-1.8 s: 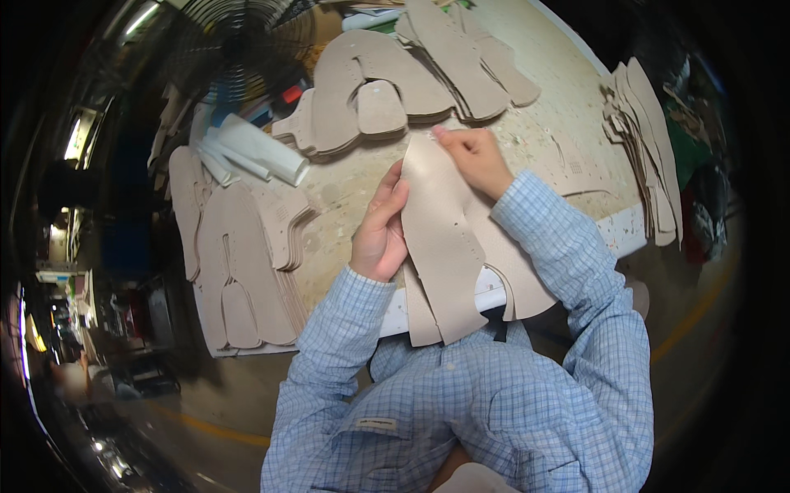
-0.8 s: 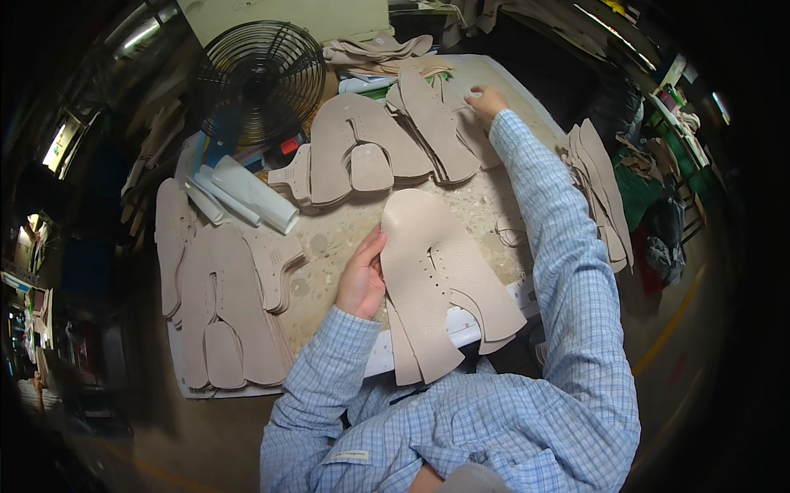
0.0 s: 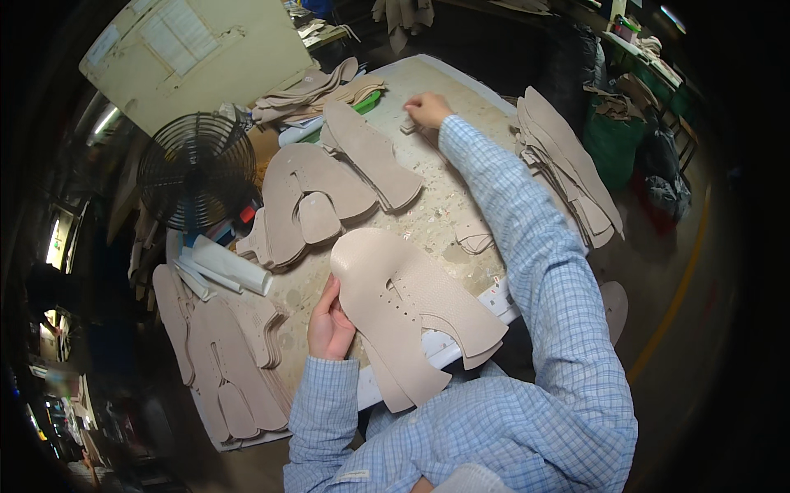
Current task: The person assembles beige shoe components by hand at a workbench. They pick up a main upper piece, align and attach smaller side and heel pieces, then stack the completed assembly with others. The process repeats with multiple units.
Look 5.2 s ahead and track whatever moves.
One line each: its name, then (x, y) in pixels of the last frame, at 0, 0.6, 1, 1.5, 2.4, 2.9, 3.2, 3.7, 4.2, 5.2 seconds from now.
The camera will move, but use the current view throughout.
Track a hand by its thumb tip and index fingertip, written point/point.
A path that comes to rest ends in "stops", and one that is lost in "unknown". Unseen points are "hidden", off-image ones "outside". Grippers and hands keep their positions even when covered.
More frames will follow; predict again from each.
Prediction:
folded bundle of beige shoe uppers: (370, 154) (369, 160) (401, 147) (368, 156) stops
small stack of beige side pieces: (417, 126) (446, 143) stops
tiny white sticker: hidden hidden hidden hidden hidden hidden hidden (360, 264) (366, 208) (357, 273)
left hand: (333, 282)/(340, 269) (329, 281)/(338, 270) (335, 280)/(341, 267) (340, 280)/(347, 269) (344, 282)/(354, 270) (344, 282)/(354, 270) (343, 282)/(353, 268) (336, 280)/(345, 266) (343, 282)/(348, 267) (345, 297)/(353, 276)
right hand: (403, 108)/(405, 106) (340, 150)/(368, 133) (389, 130)/(408, 111) (339, 150)/(337, 134) (333, 141)/(337, 138) (330, 137)/(340, 136) (326, 130)/(332, 128) (372, 261)/(366, 256) (368, 209)/(373, 202) (368, 271)/(366, 265)

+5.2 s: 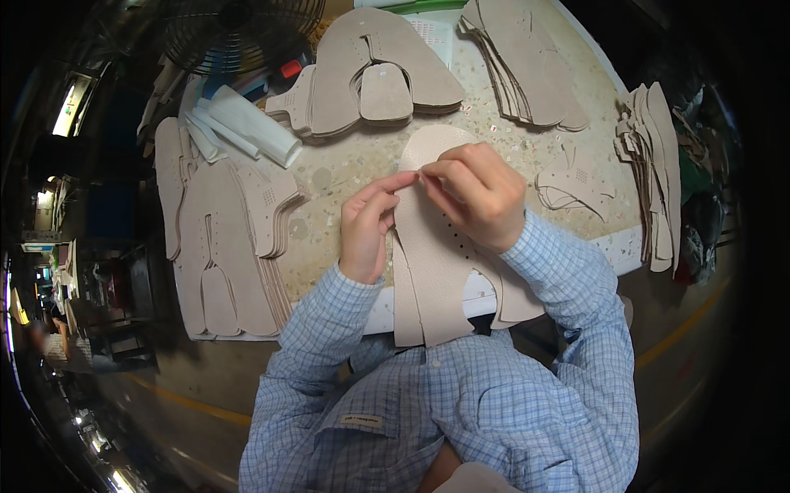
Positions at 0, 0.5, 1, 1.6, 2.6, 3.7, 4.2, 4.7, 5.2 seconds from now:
beige U-shaped shoe uppers with lace holes: (442, 234) (443, 233) (446, 227) (444, 228) (449, 232) (453, 234) (459, 243) stops
tiny white sticker: (418, 174) (408, 175) (421, 174) (416, 177) (405, 181) (399, 182) (402, 169) (418, 175) (419, 172)
left hand: (391, 198)/(408, 176) (388, 199)/(406, 175) (404, 187)/(380, 148) (405, 189)/(384, 154) (399, 178)/(405, 168) (374, 171)/(396, 173) (412, 212)/(388, 167) (420, 212)/(413, 177) (414, 202)/(399, 165)
right hand: (435, 177)/(440, 170) (424, 178)/(419, 162) (433, 177)/(431, 171) (425, 178)/(425, 173) (458, 138)/(459, 146) (439, 134)/(447, 144) (495, 194)/(493, 162) (507, 216)/(507, 185) (506, 211)/(506, 183)

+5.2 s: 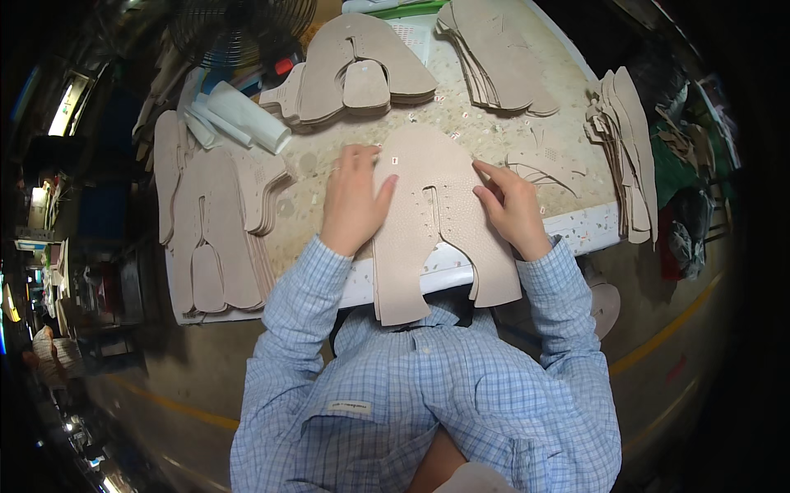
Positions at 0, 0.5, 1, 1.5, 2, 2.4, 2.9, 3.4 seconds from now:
beige U-shaped shoe uppers with lace holes: (432, 212) (436, 210) (449, 219) (449, 219) (449, 219) (440, 219) (402, 232) (425, 169)
small perforated beige pieces: (543, 164) (543, 164) (526, 158) (511, 190) (409, 178) (399, 176) (375, 173) hidden
left hand: (392, 182)/(377, 148) (419, 260)/(390, 196) (413, 228)/(397, 174) (499, 209)/(494, 156) (408, 181)/(392, 164) (394, 186)/(366, 165) (400, 186)/(388, 170) (424, 156)/(430, 150)
right hand: (479, 190)/(479, 164) (486, 186)/(485, 166) (532, 171)/(547, 148) (529, 202)/(536, 172) (487, 169)/(487, 135) (488, 170)/(488, 151) (432, 179)/(416, 166) (453, 104)/(447, 90)

